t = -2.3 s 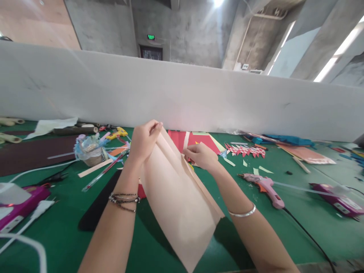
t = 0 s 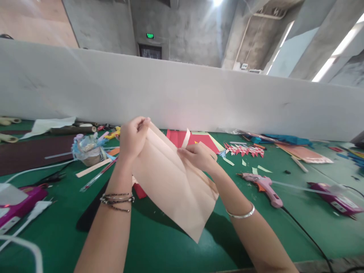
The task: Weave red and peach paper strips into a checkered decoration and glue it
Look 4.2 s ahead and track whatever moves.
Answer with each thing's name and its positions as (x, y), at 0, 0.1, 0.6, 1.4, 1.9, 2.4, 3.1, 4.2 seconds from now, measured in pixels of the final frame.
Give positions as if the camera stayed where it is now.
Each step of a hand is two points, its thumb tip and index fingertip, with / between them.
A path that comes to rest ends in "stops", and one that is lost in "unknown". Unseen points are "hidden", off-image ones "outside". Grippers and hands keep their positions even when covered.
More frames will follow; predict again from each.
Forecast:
large peach paper sheet: (176, 182) (176, 181) (173, 174) (171, 171) (170, 171) (168, 167) (169, 167) (167, 162)
narrow peach paper strip: (186, 140) (188, 140) (195, 147) (193, 141) (194, 142) (197, 140) (191, 142) (201, 141)
left hand: (148, 120)/(148, 129) (148, 120)/(148, 129) (144, 119)/(144, 129) (136, 118)/(136, 129) (134, 117)/(134, 129) (126, 116)/(127, 128) (124, 115)/(125, 128) (117, 115)/(118, 127)
right hand: (180, 150)/(194, 156) (181, 149)/(195, 155) (178, 152)/(188, 161) (186, 145)/(194, 156) (184, 151)/(199, 155) (189, 144)/(200, 154) (187, 148)/(201, 154) (193, 145)/(208, 152)

